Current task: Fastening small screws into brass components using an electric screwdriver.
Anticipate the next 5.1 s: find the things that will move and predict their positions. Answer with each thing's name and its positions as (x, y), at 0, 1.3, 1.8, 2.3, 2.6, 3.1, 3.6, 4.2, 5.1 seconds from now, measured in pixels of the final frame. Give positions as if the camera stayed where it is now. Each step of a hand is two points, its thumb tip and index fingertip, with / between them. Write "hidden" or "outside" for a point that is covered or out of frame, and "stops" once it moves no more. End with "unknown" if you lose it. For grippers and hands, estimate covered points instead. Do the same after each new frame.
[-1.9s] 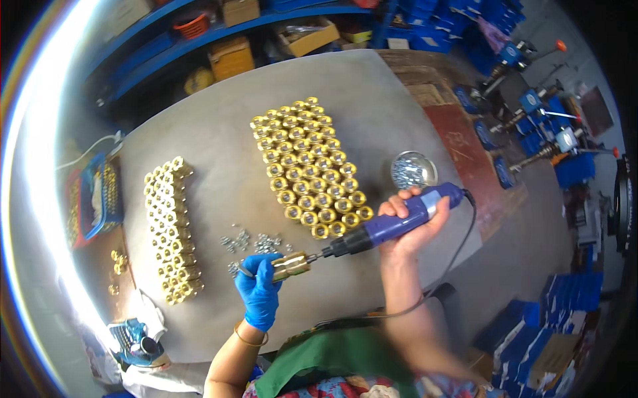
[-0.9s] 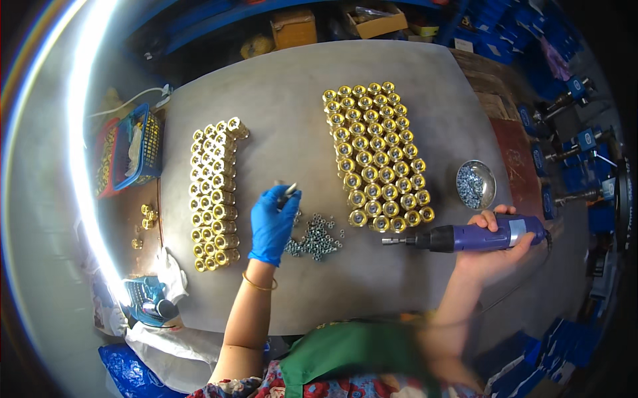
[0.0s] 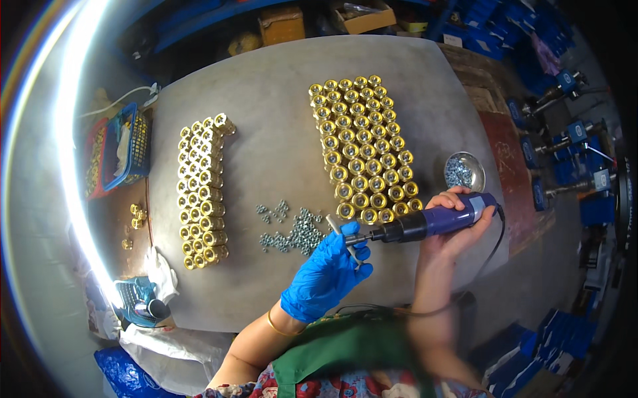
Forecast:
purple electric screwdriver: (434, 221) (437, 217) (434, 214) (438, 220) (440, 228) (451, 232) (442, 232) (456, 235) (443, 230)
metal T-handle wrench: (343, 240) (258, 149) (221, 110) (258, 176) (286, 237) (299, 242) (295, 252) (365, 225) (329, 228)
brass cylindrical component: (224, 123) (224, 123) (229, 124) (297, 191) (332, 250) (347, 251) (343, 256) (349, 243) (356, 227)
left hand: (337, 236)/(355, 228) (259, 158)/(254, 158) (230, 116)/(219, 115) (283, 186)/(284, 183) (315, 238)/(327, 242) (327, 241)/(335, 245) (322, 247)/(329, 245) (359, 239)/(359, 201) (335, 233)/(342, 235)
right hand: (494, 206)/(468, 190) (492, 199)/(467, 186) (489, 195)/(465, 184) (500, 204)/(475, 186) (509, 214)/(482, 195) (519, 220)/(492, 200) (503, 216)/(477, 203) (524, 234)/(504, 208) (512, 219)/(486, 196)

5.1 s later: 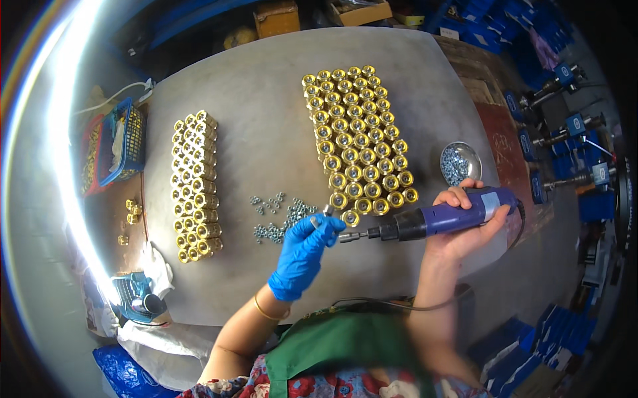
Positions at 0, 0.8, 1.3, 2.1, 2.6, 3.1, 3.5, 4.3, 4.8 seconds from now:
purple electric screwdriver: (439, 219) (421, 211) (429, 210) (433, 212) (428, 207) (428, 206) (422, 209) (405, 221) (421, 217)
metal T-handle wrench: (321, 218) (332, 224) (322, 229) (272, 188) (198, 237) (201, 241) (208, 245) (249, 270) (258, 252)
brass cylindrical component: (208, 246) (208, 246) (208, 246) (208, 246) (208, 246) (210, 247) (211, 246) (296, 271) (308, 254)
left hand: (327, 223)/(335, 226) (320, 224)/(349, 210) (315, 229)/(330, 217) (273, 196)/(269, 194) (205, 238)/(199, 244) (208, 243)/(198, 242) (218, 252)/(203, 243) (275, 268)/(284, 260) (287, 249)/(297, 247)
right hand: (509, 208)/(483, 185) (479, 196)/(452, 182) (481, 195)/(454, 183) (489, 192)/(464, 181) (486, 184)/(460, 174) (484, 183)/(458, 174) (478, 181)/(451, 173) (475, 189)/(441, 175) (497, 195)/(465, 178)

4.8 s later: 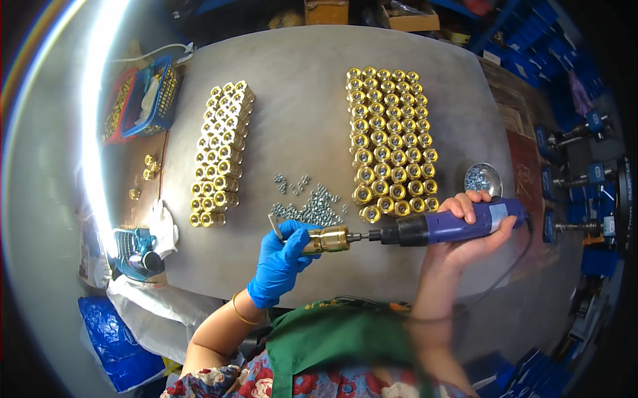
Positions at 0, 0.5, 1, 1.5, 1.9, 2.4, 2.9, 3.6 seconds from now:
purple electric screwdriver: (441, 226) (443, 212) (471, 227) (468, 226) (452, 228) (450, 237) (446, 230) (445, 223)
metal T-handle wrench: (276, 228) (278, 210) (340, 64) (335, 57) (264, 168) (278, 171) (344, 241) (276, 162)
brass cylindrical component: (326, 240) (333, 221) (333, 75) (340, 79) stops
left hand: (306, 230)/(316, 231) (313, 205)/(318, 201) (334, 84)/(330, 44) (336, 68)/(337, 59) (273, 170)/(266, 173) (288, 180)/(287, 181) (343, 242)/(358, 230) (277, 169)/(277, 169)
right hand: (514, 220)/(488, 197) (513, 207)/(488, 184) (536, 240)/(521, 209) (533, 234)/(515, 206) (524, 226)/(503, 198) (524, 236)/(502, 206) (511, 226)/(488, 204) (505, 216)/(480, 196)

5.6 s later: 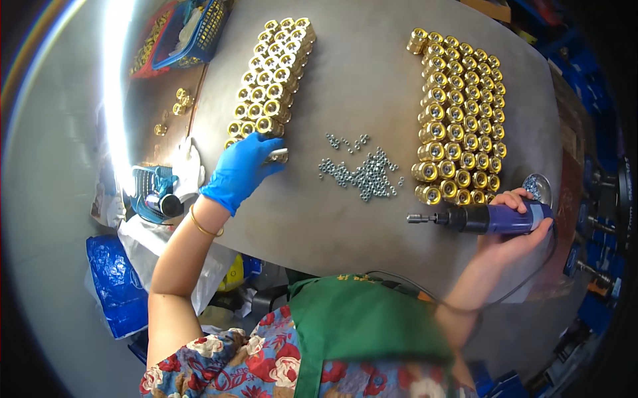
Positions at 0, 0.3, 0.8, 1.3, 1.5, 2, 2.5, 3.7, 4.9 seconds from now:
purple electric screwdriver: (490, 219) (487, 226) (499, 229) (505, 219) (507, 213) (537, 237) (520, 241) (500, 271) (501, 270)
metal T-handle wrench: hidden (297, 176) (336, 191) (347, 165) (350, 164) (401, 43) (418, 47) stops
brass cylindrical component: (275, 156) (345, 203) (383, 215) (399, 194) (406, 192) (399, 57) (415, 58) stops
left hand: (276, 164)/(280, 142) (326, 186)/(330, 189) (368, 202)/(377, 206) (385, 179)/(388, 177) (392, 174)/(392, 172) (402, 65)/(378, 7) outside unknown
right hand: (550, 219)/(529, 196) (555, 229)/(536, 200) (563, 243)/(550, 212) (564, 237)/(552, 206) (564, 232)/(552, 203) (581, 284)/(581, 243) (570, 272)/(564, 236) (571, 294)/(558, 237) (553, 293)/(546, 260)

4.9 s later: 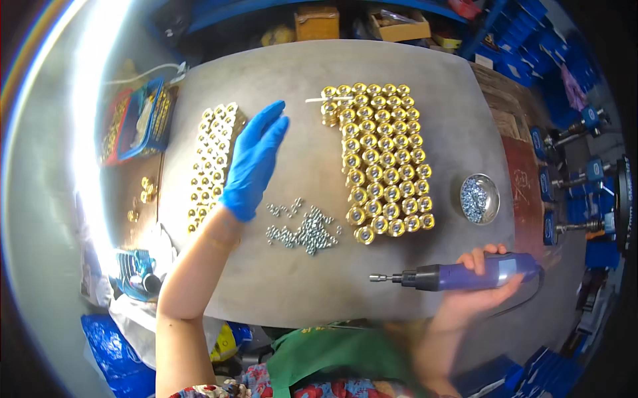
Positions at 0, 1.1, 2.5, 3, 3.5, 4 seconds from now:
purple electric screwdriver: (459, 276) (455, 302) (438, 240) (448, 241) stops
metal T-handle wrench: (330, 99) (313, 225) (360, 256) (286, 184) (301, 181) (211, 194)
left hand: (278, 121)/(286, 108) (315, 228)/(312, 219) (347, 249)/(367, 241) (286, 195)/(287, 189) (299, 192)/(296, 186) (221, 198)/(216, 201)
right hand: (524, 274)/(504, 249) (528, 306)/(509, 271) (500, 225)/(476, 210) (509, 233)/(487, 214) (510, 233)/(487, 216) (509, 227)/(483, 211)

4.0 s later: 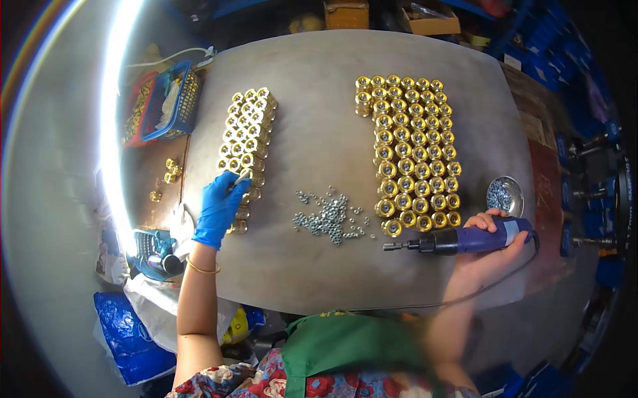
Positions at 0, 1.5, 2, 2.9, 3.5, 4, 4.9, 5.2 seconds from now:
purple electric screwdriver: (467, 240) (463, 238) (459, 235) (461, 233) (458, 239) (468, 247) (488, 272) (512, 314)
metal T-handle wrench: (240, 179) (230, 189) (230, 189) (256, 203) (274, 213) (315, 230) (347, 233) (410, 267)
brass cylindrical component: (247, 192) (247, 192) (247, 192) (250, 193) (312, 227) (357, 249) (364, 254) (373, 254)
left hand: (249, 183)/(244, 186) (358, 228)/(358, 227) (368, 241)/(379, 233) (251, 201)/(248, 179) (298, 226)/(300, 215) (340, 243)/(347, 240) (364, 248)/(353, 242) (390, 277)/(378, 266)
right hand: (527, 233)/(505, 214) (527, 232)/(503, 211) (520, 228)/(497, 208) (516, 223)/(493, 206) (522, 231)/(499, 210) (537, 246)/(516, 223) (541, 297)/(531, 261) (525, 355)/(539, 297)

